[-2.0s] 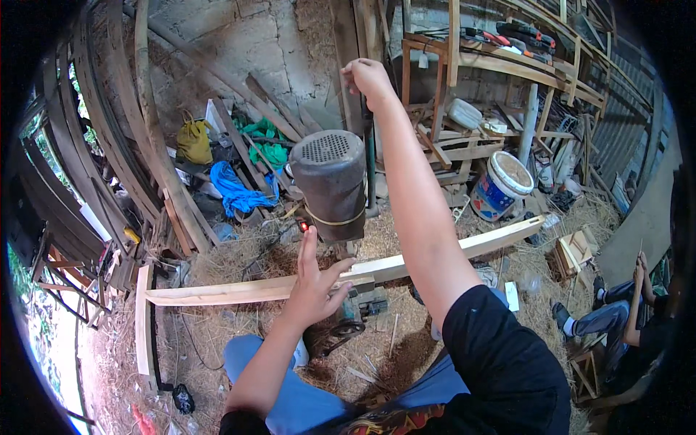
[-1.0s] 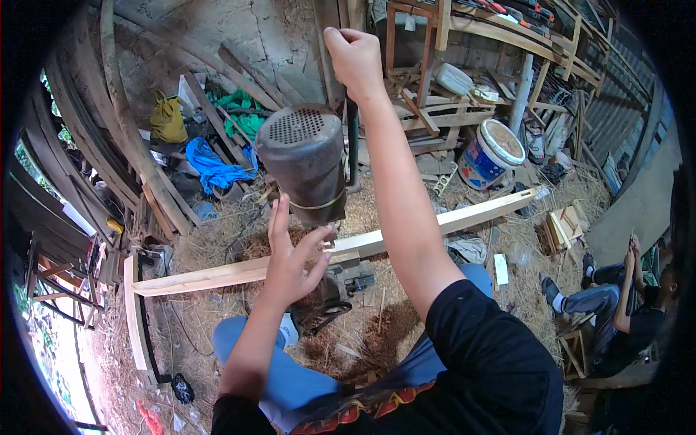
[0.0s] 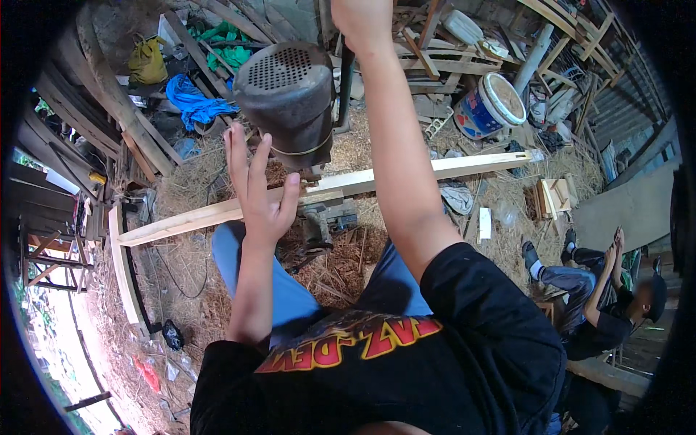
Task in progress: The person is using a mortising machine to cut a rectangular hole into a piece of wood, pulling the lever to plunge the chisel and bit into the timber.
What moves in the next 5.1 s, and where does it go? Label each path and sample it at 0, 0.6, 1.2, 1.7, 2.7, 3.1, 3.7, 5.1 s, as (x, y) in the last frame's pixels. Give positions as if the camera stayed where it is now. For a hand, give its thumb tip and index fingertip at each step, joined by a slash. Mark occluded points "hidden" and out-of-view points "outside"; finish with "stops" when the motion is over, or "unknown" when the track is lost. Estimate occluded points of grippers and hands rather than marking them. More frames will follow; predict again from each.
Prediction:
black machine feed lever: (347, 67) (351, 92) (353, 97) (349, 90) (340, 101) stops
left hand: (291, 170)/(268, 133) (263, 192)/(249, 168) (267, 202)/(256, 183) (272, 203)/(265, 186) (284, 253)/(278, 257) (307, 256)/(299, 257) (314, 256)/(305, 259) (315, 254)/(299, 263)
right hand: outside (347, 4)/(348, 39) (350, 7)/(342, 33) (363, 16)/(345, 23) (347, 169)/(343, 170) (334, 221)/(332, 224) (340, 222)/(335, 227) (340, 223)/(335, 227)

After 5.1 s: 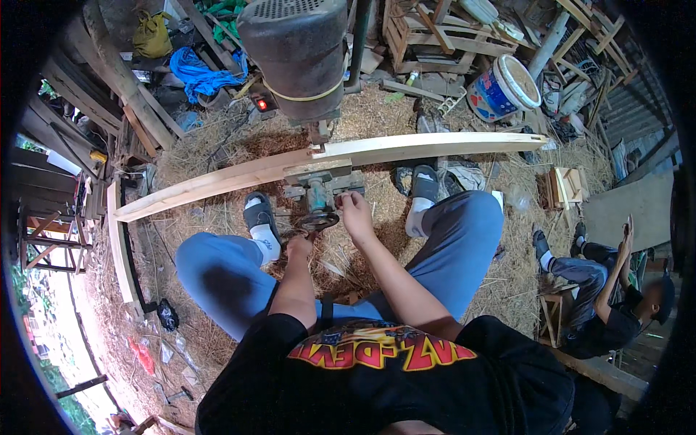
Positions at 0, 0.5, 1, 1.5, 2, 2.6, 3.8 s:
black machine feed lever: (360, 33) (360, 33) (360, 33) (360, 33) (360, 33) outside (383, 6)
left hand: (316, 231)/(299, 240) (313, 232)/(301, 238) (313, 231)/(301, 238) (288, 224)/(283, 221) (302, 146)/(303, 133) (298, 136)/(298, 125) unknown
right hand: (344, 194)/(338, 199) (340, 196)/(334, 201) (341, 195)/(335, 202) (351, 183)/(344, 185) (394, 14)/(380, 9) outside outside

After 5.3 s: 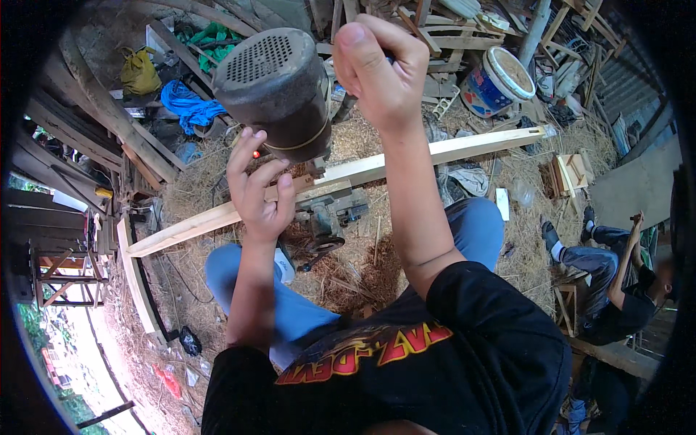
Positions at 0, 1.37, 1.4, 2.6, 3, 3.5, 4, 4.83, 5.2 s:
black machine feed lever: (350, 87) (376, 117) (376, 119) (374, 97) (343, 17) (344, 32) hidden hidden hidden
grey mortiser motor head with chisel: (277, 92) (274, 90) (275, 90) (276, 101) (267, 100) (276, 127) stops
thin wooden stick: (377, 239) (377, 239) (377, 239) (377, 239) (377, 239) (377, 239) (377, 239) (367, 234) (392, 221)
left hand: (285, 170)/(283, 161) (283, 179)/(282, 173) (283, 179)/(282, 173) (275, 190)/(278, 184) (262, 200)/(261, 195) (270, 194)/(268, 189) (276, 208)/(273, 207) (242, 229)/(241, 225) (208, 220)/(207, 216)
right hand: (346, 27)/(355, 74) (368, 110)/(372, 128) (367, 112)/(372, 129) (336, 141)/(378, 95) (325, 88)/(350, 48) (373, 73)/(356, 69) (365, 217)/(369, 217) (366, 251)/(370, 250) (399, 224)/(404, 219)

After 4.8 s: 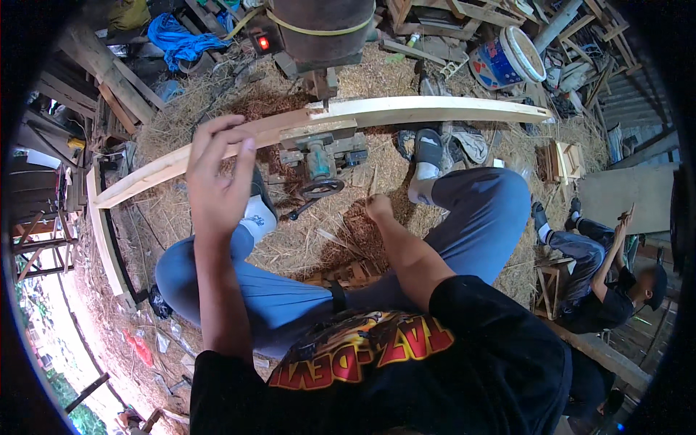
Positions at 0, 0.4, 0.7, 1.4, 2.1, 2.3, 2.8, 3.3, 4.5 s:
thin wooden stick: (373, 183) (408, 172) (373, 139) (353, 114) (345, 114) (342, 114) (340, 113) (342, 108) (342, 114)
left hand: (251, 140)/(249, 135) (208, 115)/(208, 111) (212, 101)/(211, 99) (199, 127)/(198, 125) (202, 126)/(202, 124) (201, 127)/(200, 125) (203, 125)/(203, 124) (211, 121)/(210, 121) (222, 124)/(222, 124)
right hand: (368, 202)/(371, 201) (412, 178)/(417, 173) (388, 161)/(388, 150) (375, 131)/(375, 131) (366, 133)/(364, 129) (367, 131)/(366, 127) (363, 125)/(363, 125) (371, 121)/(369, 121) (361, 129)/(361, 128)

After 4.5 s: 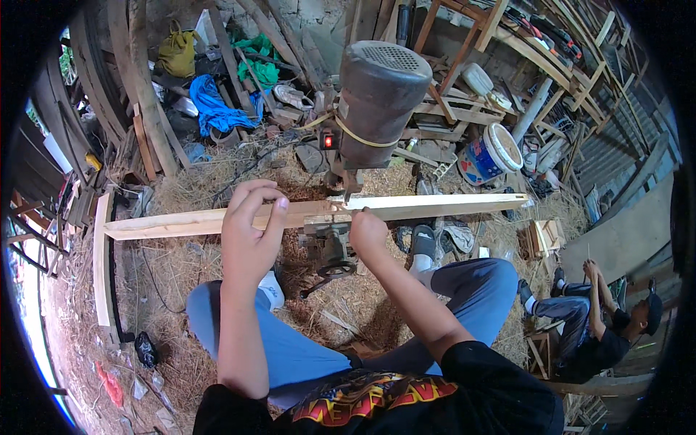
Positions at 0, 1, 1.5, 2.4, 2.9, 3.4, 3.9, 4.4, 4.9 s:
thin wooden stick: (344, 211) (313, 217) (365, 217) (352, 219) (325, 220) (351, 220) (360, 220) (346, 224) (333, 217)
right hand: (357, 224)/(356, 224) (339, 236)/(329, 221) (367, 237)/(365, 222) (358, 240)/(355, 222) (335, 240)/(329, 227) (362, 238)/(356, 224) (365, 253)/(365, 235) (352, 247)/(351, 231) (347, 246)/(343, 231)

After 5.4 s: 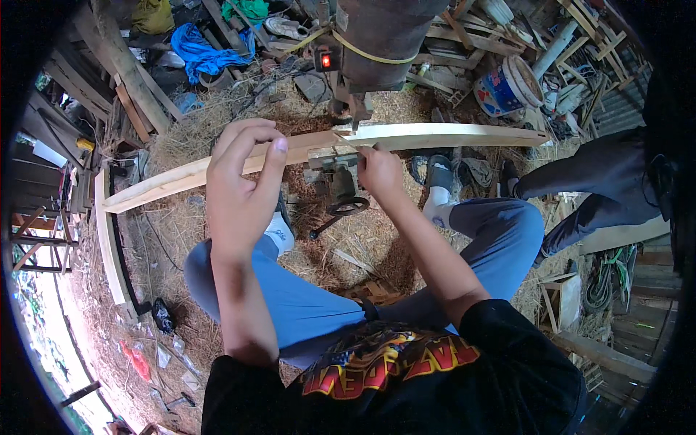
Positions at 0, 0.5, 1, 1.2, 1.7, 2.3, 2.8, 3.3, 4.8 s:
thin wooden stick: (347, 141) (351, 137) (348, 135) (354, 137) (349, 137) (354, 138) (350, 141) (347, 146) (429, 151)
left hand: (281, 143)/(274, 140) (280, 142)/(274, 140) (278, 145)/(271, 142) (280, 144)/(273, 142) (276, 147)/(270, 144) (280, 143)/(276, 143) (281, 146)/(277, 146) (288, 146)/(281, 143) (297, 146)/(294, 145)
right hand: (365, 162)/(361, 152) (370, 148)/(369, 145) (366, 147)/(366, 144) (369, 145)/(369, 142) (366, 150)/(369, 148) (371, 150)/(374, 149) (365, 153)/(369, 154) (363, 169)/(360, 154) (422, 172)/(429, 157)

